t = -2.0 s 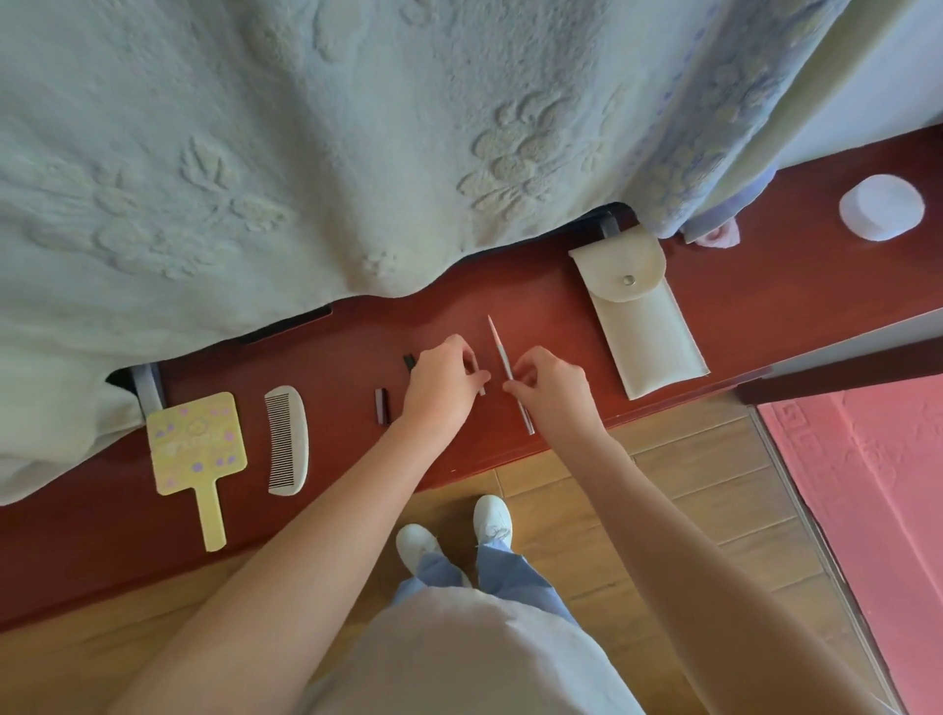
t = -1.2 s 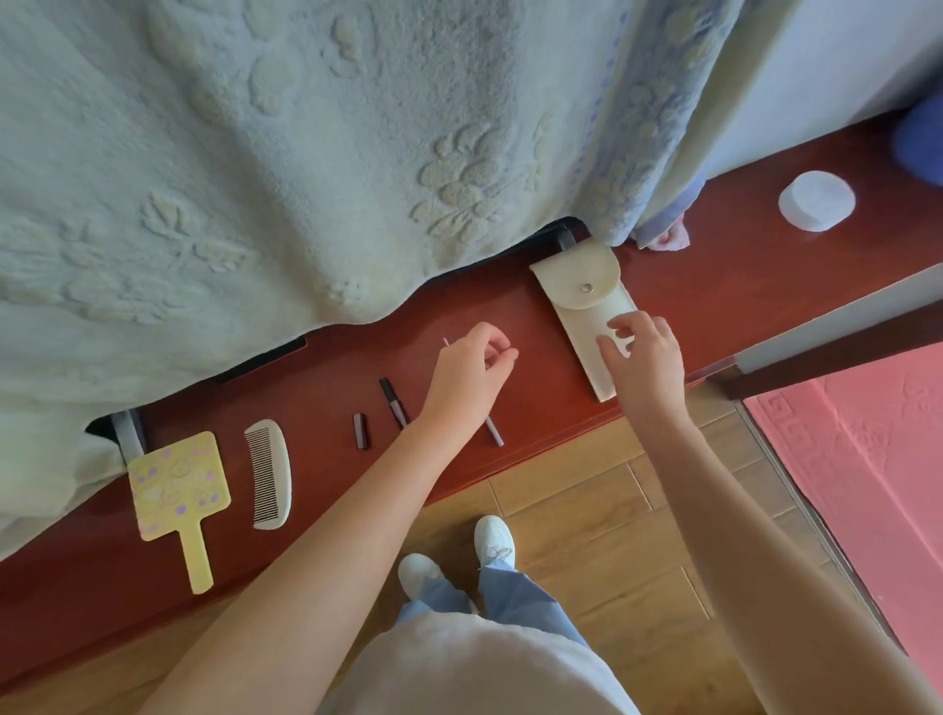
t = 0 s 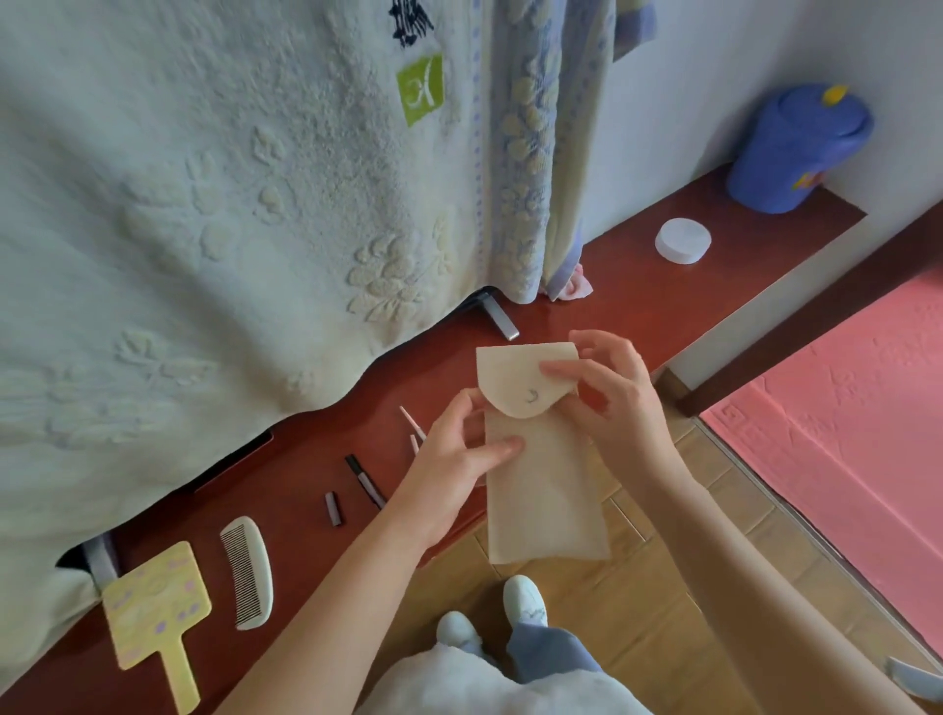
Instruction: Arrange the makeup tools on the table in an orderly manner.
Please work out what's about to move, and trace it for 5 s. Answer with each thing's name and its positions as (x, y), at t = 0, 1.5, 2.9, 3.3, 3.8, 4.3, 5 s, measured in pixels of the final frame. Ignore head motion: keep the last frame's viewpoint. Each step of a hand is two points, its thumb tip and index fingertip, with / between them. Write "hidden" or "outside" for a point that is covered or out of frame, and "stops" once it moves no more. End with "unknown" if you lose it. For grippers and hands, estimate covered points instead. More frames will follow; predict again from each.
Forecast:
cream brush pouch with snap flap: (538, 454) (587, 463) (486, 490) (494, 470) (524, 454) (543, 464) (527, 442)
bunch of makeup brushes in clear sleeves: hidden (602, 349) (487, 394) (486, 389) (502, 353) stops
left hand: (526, 439)/(516, 405) (578, 427)/(566, 372) (451, 455)/(429, 428) (461, 442)/(438, 394) (483, 406)/(447, 376) (503, 422)/(472, 379) (495, 417)/(501, 408)
right hand: (551, 392)/(540, 358) (562, 281)/(561, 279) (461, 390)/(470, 378) (464, 374)/(473, 369) (501, 379)/(477, 347) (523, 393)/(509, 401) (522, 396)/(507, 402)

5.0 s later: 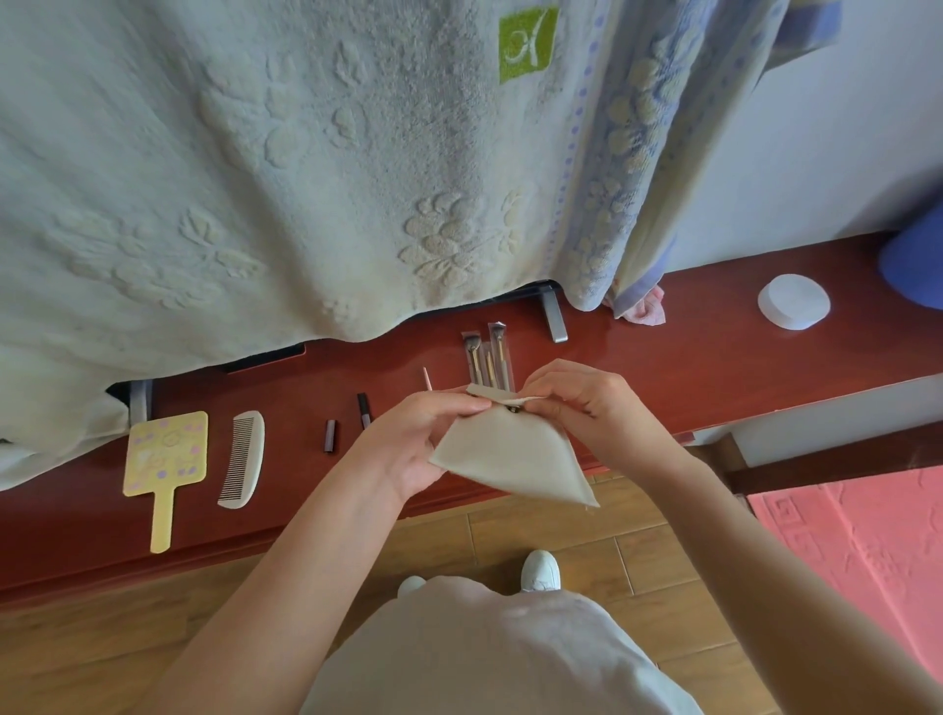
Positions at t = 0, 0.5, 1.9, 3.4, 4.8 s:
cream brush pouch with snap flap: (513, 447) (533, 463) (603, 401) (582, 379) (582, 379)
left hand: (491, 410)/(507, 404) (510, 412)/(501, 364) (533, 401)/(528, 372) (827, 498)/(821, 380) (852, 325)/(800, 264)
right hand: (529, 400)/(512, 400) (546, 405)/(526, 400) (608, 375)/(610, 377) (907, 533)/outside (894, 319)/(915, 260)

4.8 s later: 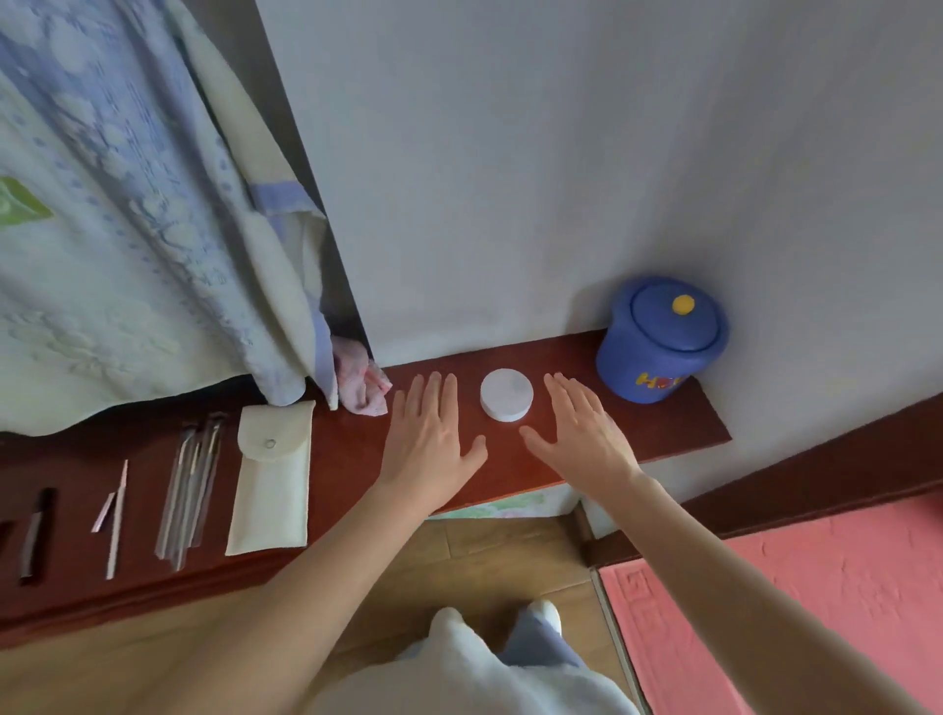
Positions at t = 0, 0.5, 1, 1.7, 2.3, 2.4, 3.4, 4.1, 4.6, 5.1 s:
round white cushion compact: (507, 394) (502, 393) (530, 379) (555, 358) (554, 360) (555, 362) (552, 355) (573, 357) (518, 317) (518, 333)
left hand: (480, 430)/(445, 371) (488, 456)/(459, 420) (543, 424)/(501, 363) (578, 403)/(541, 327) (575, 405)/(544, 331) (577, 408)/(545, 329) (581, 392)/(550, 321) (578, 408)/(569, 334) (536, 359)/(515, 290) (550, 371)/(491, 285)
right hand: (522, 424)/(551, 369) (492, 421)/(506, 359) (524, 409)/(510, 342) (554, 387)/(519, 315) (550, 387)/(512, 319) (551, 390)/(512, 320) (542, 383)/(518, 319) (566, 243)/(616, 283) (556, 320)/(533, 300) (549, 342)/(534, 317)

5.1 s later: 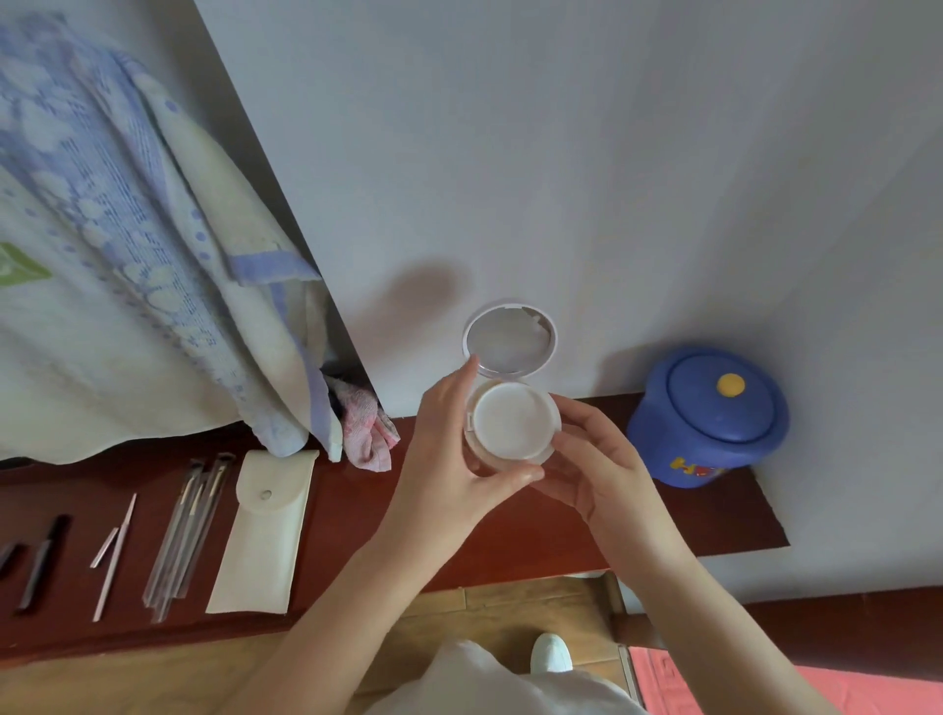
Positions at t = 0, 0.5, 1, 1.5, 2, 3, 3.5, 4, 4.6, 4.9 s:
round white cushion compact: (513, 423) (509, 431) (538, 438) (499, 487) (451, 506) (420, 513) (420, 513) (420, 513) hidden hidden
left hand: (546, 473)/(488, 363) (530, 450)/(498, 390) (429, 401)/(462, 381) (423, 415)/(460, 400) (385, 486)/(400, 474) (335, 509)/(320, 464) outside outside unknown
right hand: (550, 434)/(535, 402) (543, 447)/(532, 415) (573, 450)/(561, 419) (533, 488)/(519, 461) (473, 507)/(476, 486) (417, 479)/(418, 446) (102, 681)/(122, 575) outside outside outside

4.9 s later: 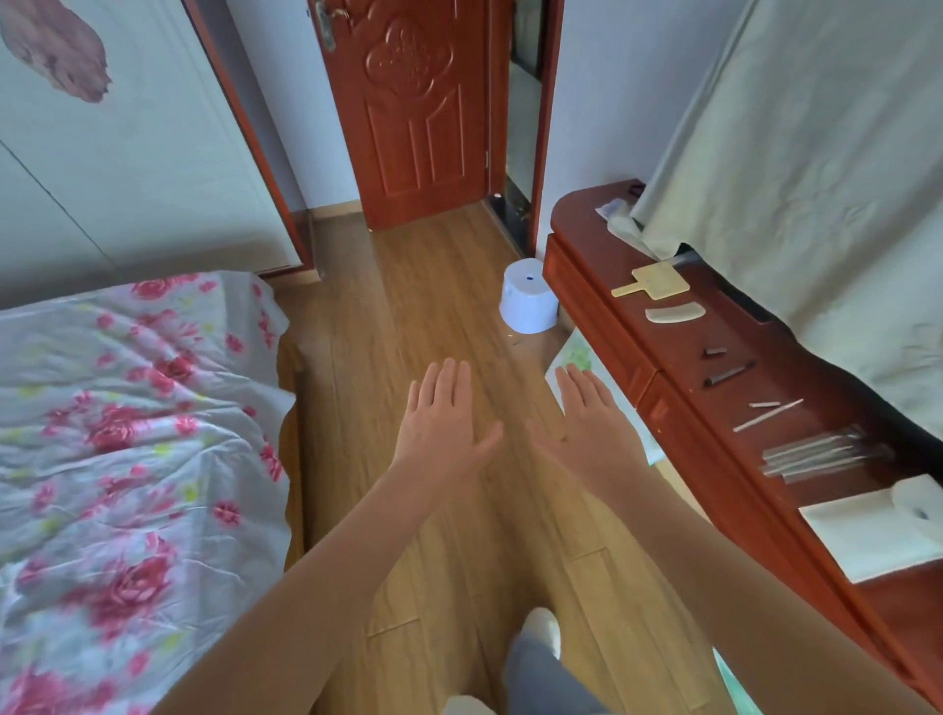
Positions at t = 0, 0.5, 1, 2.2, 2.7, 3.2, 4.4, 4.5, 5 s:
dark makeup pen: (729, 373) (729, 373) (729, 373) (729, 373) (729, 373) (729, 373) (715, 359) (711, 354) (711, 352)
short dark pen cap: (715, 352) (715, 352) (715, 352) (715, 352) (715, 352) (715, 352) (699, 335) stops
left hand: (498, 412)/(460, 352) (509, 287)/(488, 243) (548, 228)/(545, 199) (625, 291)/(637, 291) (635, 303)/(651, 300) (636, 300)/(652, 296) (687, 344)/(716, 330) stops
right hand: (528, 420)/(563, 371) (535, 288)/(566, 255) (564, 229)/(601, 211) (643, 324)/(673, 313) (659, 337)/(680, 325) (664, 335)/(685, 325) (693, 362)/(711, 367) (688, 356)/(709, 361) (687, 354)/(708, 360)

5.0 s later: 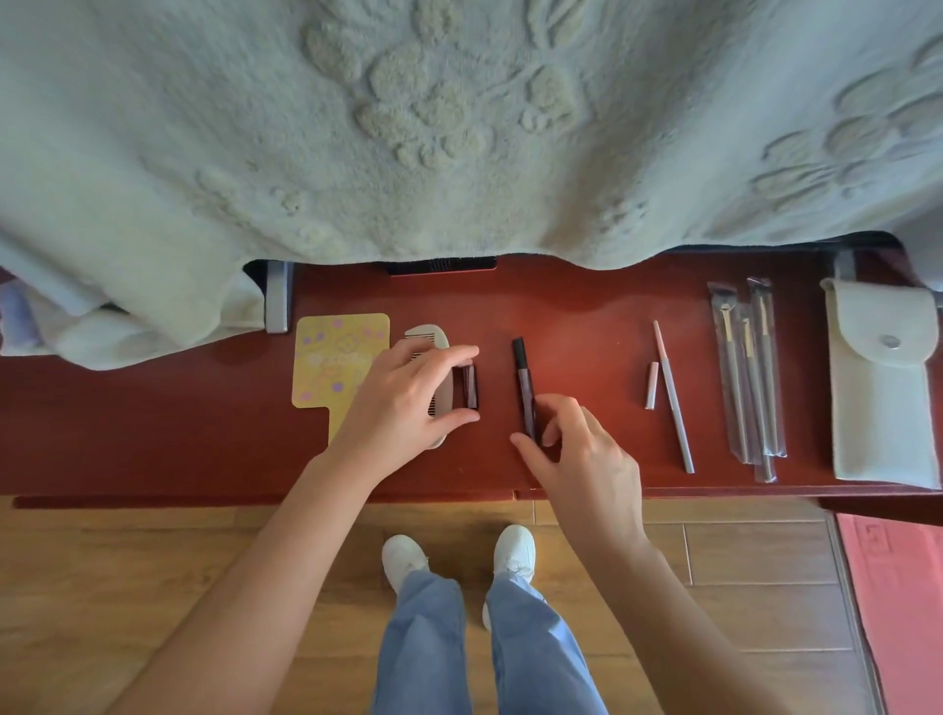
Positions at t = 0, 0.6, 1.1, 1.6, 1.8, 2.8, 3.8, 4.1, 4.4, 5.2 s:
bunch of makeup brushes in clear sleeves: (748, 377) (748, 377) (748, 377) (748, 377) (748, 377) (748, 377) (748, 377) (741, 376) (707, 383) (629, 390)
thin pale pink makeup pencil: (673, 397) (673, 397) (673, 397) (678, 396) (681, 393) (602, 400) (678, 397) stops
small pale pink pencil cap: (651, 385) (651, 385) (651, 385) (651, 392) (647, 388) (543, 385) (559, 388) stops
left hand: (474, 418)/(467, 349) (476, 411)/(467, 340) (540, 405)/(533, 365) (649, 415)/(662, 376) (651, 416)/(661, 373) (549, 425)/(550, 349) (747, 436)/(745, 381) (762, 471)/(746, 392) (726, 469)/(716, 401) (639, 477)/(629, 408)
right hand: (515, 438)/(539, 409) (502, 435)/(529, 400) (645, 437)/(655, 413) (687, 435)/(697, 409) (677, 434)/(681, 409) (576, 443)/(585, 407) (785, 429)/(778, 398) (775, 431)/(770, 392) (742, 456)/(742, 411) (658, 469)/(657, 420)

